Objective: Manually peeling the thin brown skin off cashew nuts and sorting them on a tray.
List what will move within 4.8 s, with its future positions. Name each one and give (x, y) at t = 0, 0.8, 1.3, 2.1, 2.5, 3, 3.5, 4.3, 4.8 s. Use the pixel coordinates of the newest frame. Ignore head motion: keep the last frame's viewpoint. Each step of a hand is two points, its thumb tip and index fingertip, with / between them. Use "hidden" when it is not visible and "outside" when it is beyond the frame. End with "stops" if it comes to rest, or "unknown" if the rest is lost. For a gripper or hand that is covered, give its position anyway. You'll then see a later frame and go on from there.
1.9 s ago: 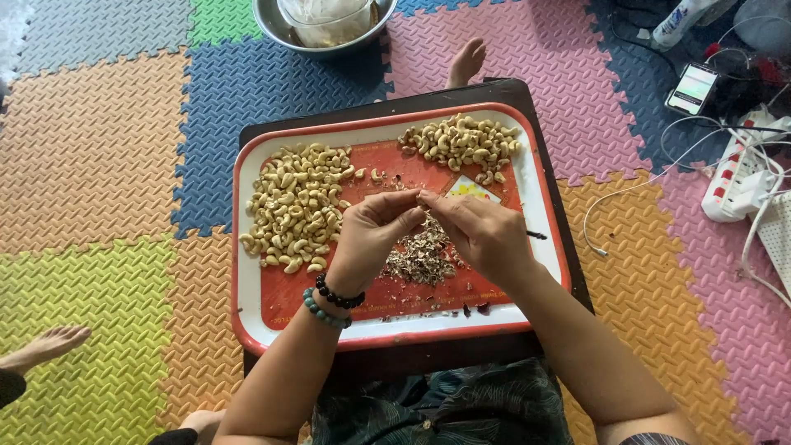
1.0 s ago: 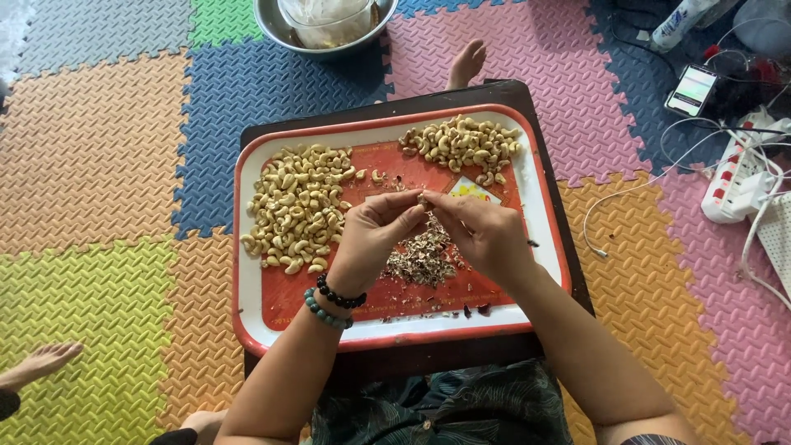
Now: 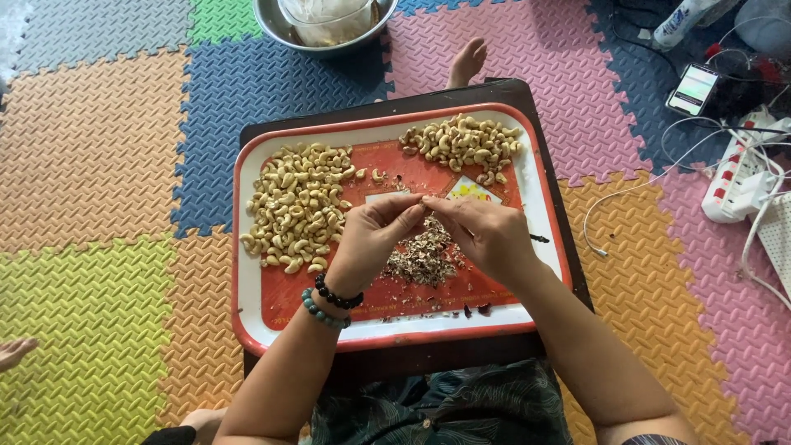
small black-handled peeling knife: (489, 222) (472, 225) (472, 230) (474, 227) (473, 226) (475, 220) (478, 214) (476, 222) (475, 225)
left hand: (415, 208)/(420, 196) (411, 202)/(416, 195) (415, 205)/(420, 199) (412, 203)/(418, 192) (422, 209)/(418, 185) (408, 205)/(416, 183) (427, 286)/(435, 277) (425, 214)/(422, 195) (427, 218)/(419, 186)
right hand: (440, 214)/(426, 200) (435, 217)/(425, 204) (434, 227)/(427, 213) (439, 214)/(433, 198) (436, 216)/(432, 200) (443, 203)/(435, 187) (450, 198)/(441, 187) (444, 213)/(435, 193) (439, 217)/(433, 195)

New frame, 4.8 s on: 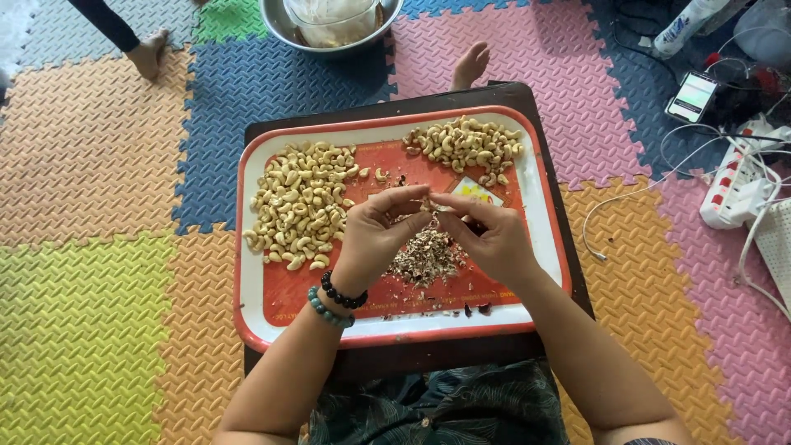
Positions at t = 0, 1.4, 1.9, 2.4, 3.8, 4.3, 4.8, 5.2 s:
small black-handled peeling knife: (477, 226) (477, 231) (479, 227) (483, 227) (478, 230) (477, 231) (485, 228) (494, 226)

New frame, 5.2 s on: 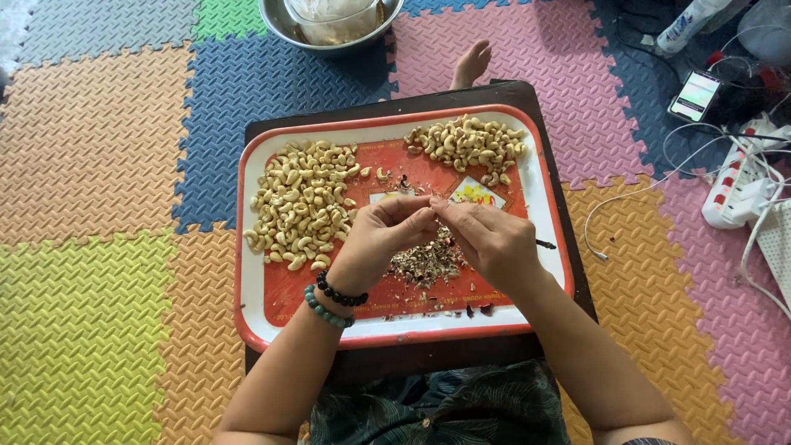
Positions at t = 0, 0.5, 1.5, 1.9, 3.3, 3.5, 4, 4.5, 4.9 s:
small black-handled peeling knife: (497, 226) (480, 229) (481, 229) (495, 226) (494, 225) (500, 223) (479, 228) stops
left hand: (427, 213)/(429, 200) (415, 202)/(421, 188) (421, 210)/(429, 201) stops

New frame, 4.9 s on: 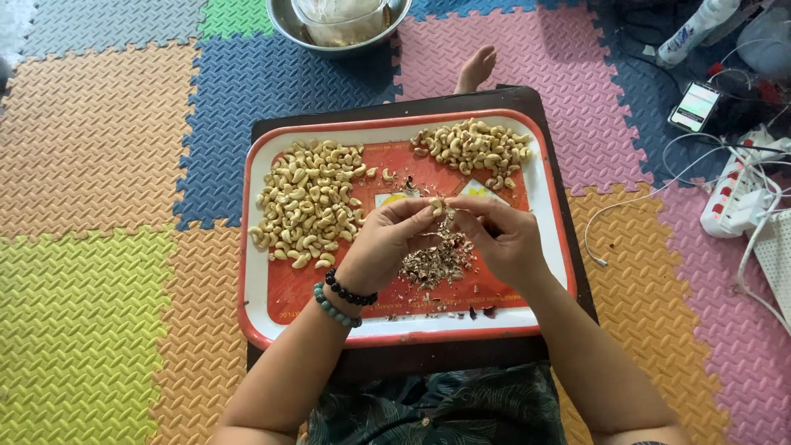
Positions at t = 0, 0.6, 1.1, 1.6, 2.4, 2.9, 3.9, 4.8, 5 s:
small black-handled peeling knife: (491, 227) (539, 179) (540, 191) (531, 186) (487, 222) (486, 227) (512, 229) (508, 201) (509, 201)
cashew nut: hidden hidden (508, 183) (500, 181) (443, 212) (437, 200) (444, 204) hidden hidden
left hand: (429, 208)/(437, 204) (351, 186)/(331, 170) (384, 192)/(392, 181) (385, 211)/(385, 186) (430, 216)/(439, 196) (424, 203)/(431, 187) (437, 211)/(437, 203) (465, 239)/(471, 229) (463, 245)/(461, 240)
right hand: (456, 214)/(450, 200) (518, 176)/(535, 133) (513, 191)/(513, 148) (510, 192)/(513, 146) (451, 218)/(449, 183) (452, 215)/(443, 190) (459, 214)/(443, 199) (483, 192)/(486, 163) (484, 191)/(486, 163)

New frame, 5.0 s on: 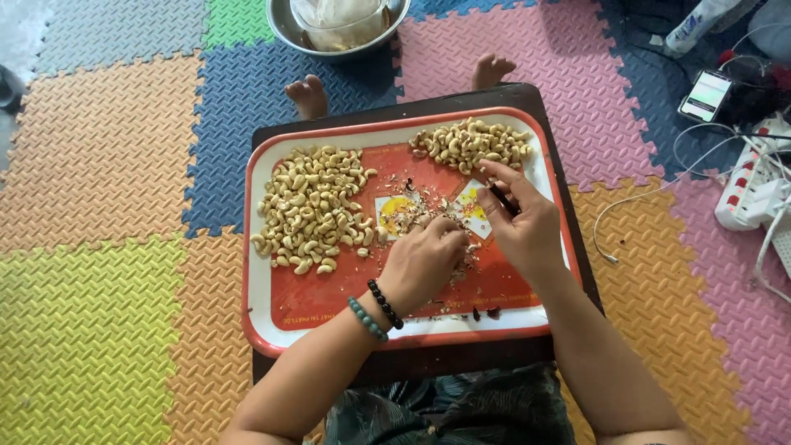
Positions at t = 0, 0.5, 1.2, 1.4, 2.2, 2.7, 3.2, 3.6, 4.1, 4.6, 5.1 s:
small black-handled peeling knife: (506, 201) (495, 218) (486, 226) (485, 226) (496, 231) (491, 229) (493, 228) (494, 229) (486, 228) (485, 229) (497, 230)
left hand: (461, 246)/(459, 241) (446, 216)/(437, 202) (439, 211)/(431, 197) (440, 213)/(435, 198) (440, 210)/(433, 194) (437, 211)/(430, 192) (433, 210)/(431, 192) stops
right hand: (480, 192)/(482, 163) (462, 205)/(458, 172) (447, 217)/(443, 195) (447, 217)/(442, 196) (448, 213)/(435, 200) (449, 213)/(439, 201) (448, 212)/(440, 197) (452, 210)/(441, 200) (452, 215)/(445, 198) (449, 217)/(444, 197) (451, 217)/(440, 207)

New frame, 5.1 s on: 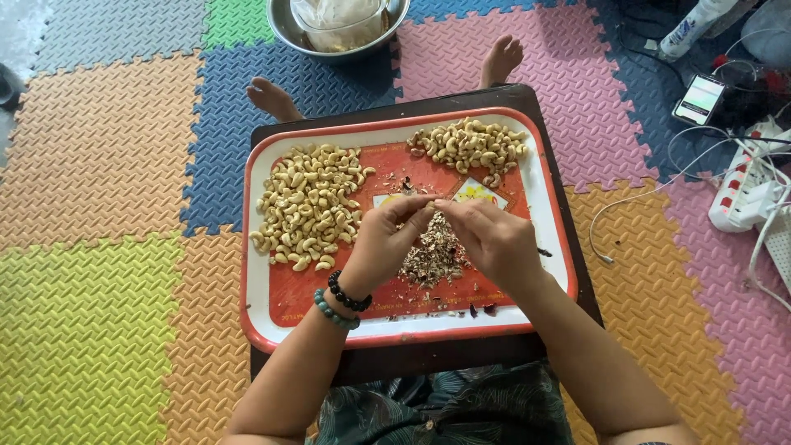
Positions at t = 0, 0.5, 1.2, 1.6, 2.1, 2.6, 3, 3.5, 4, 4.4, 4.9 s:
small black-handled peeling knife: (494, 229) (541, 180) (538, 204) (547, 167) (523, 188) (491, 212) (478, 219) (491, 216) (488, 210) (482, 229) (482, 230)
cashew nut: hidden hidden hidden (515, 182) (485, 185) (445, 214) (443, 218) (441, 216) (434, 206) stops
left hand: (429, 209)/(434, 195) (386, 187)/(393, 178) (427, 215)/(432, 202) (420, 213)/(426, 200) (424, 213)/(429, 196) (438, 217)/(439, 206) (445, 225)/(441, 211) (438, 219)/(442, 213) (426, 208)/(429, 200) (421, 203)/(424, 196) (433, 214)/(430, 198)
right hand: (450, 216)/(438, 206) (512, 164)/(513, 140) (495, 191)/(488, 153) (529, 174)/(531, 134) (489, 195)/(490, 147) (443, 221)/(460, 166) (444, 220)/(450, 186) (449, 224)/(459, 187) (446, 223)/(467, 162) (446, 214)/(437, 197) (445, 212)/(437, 196)

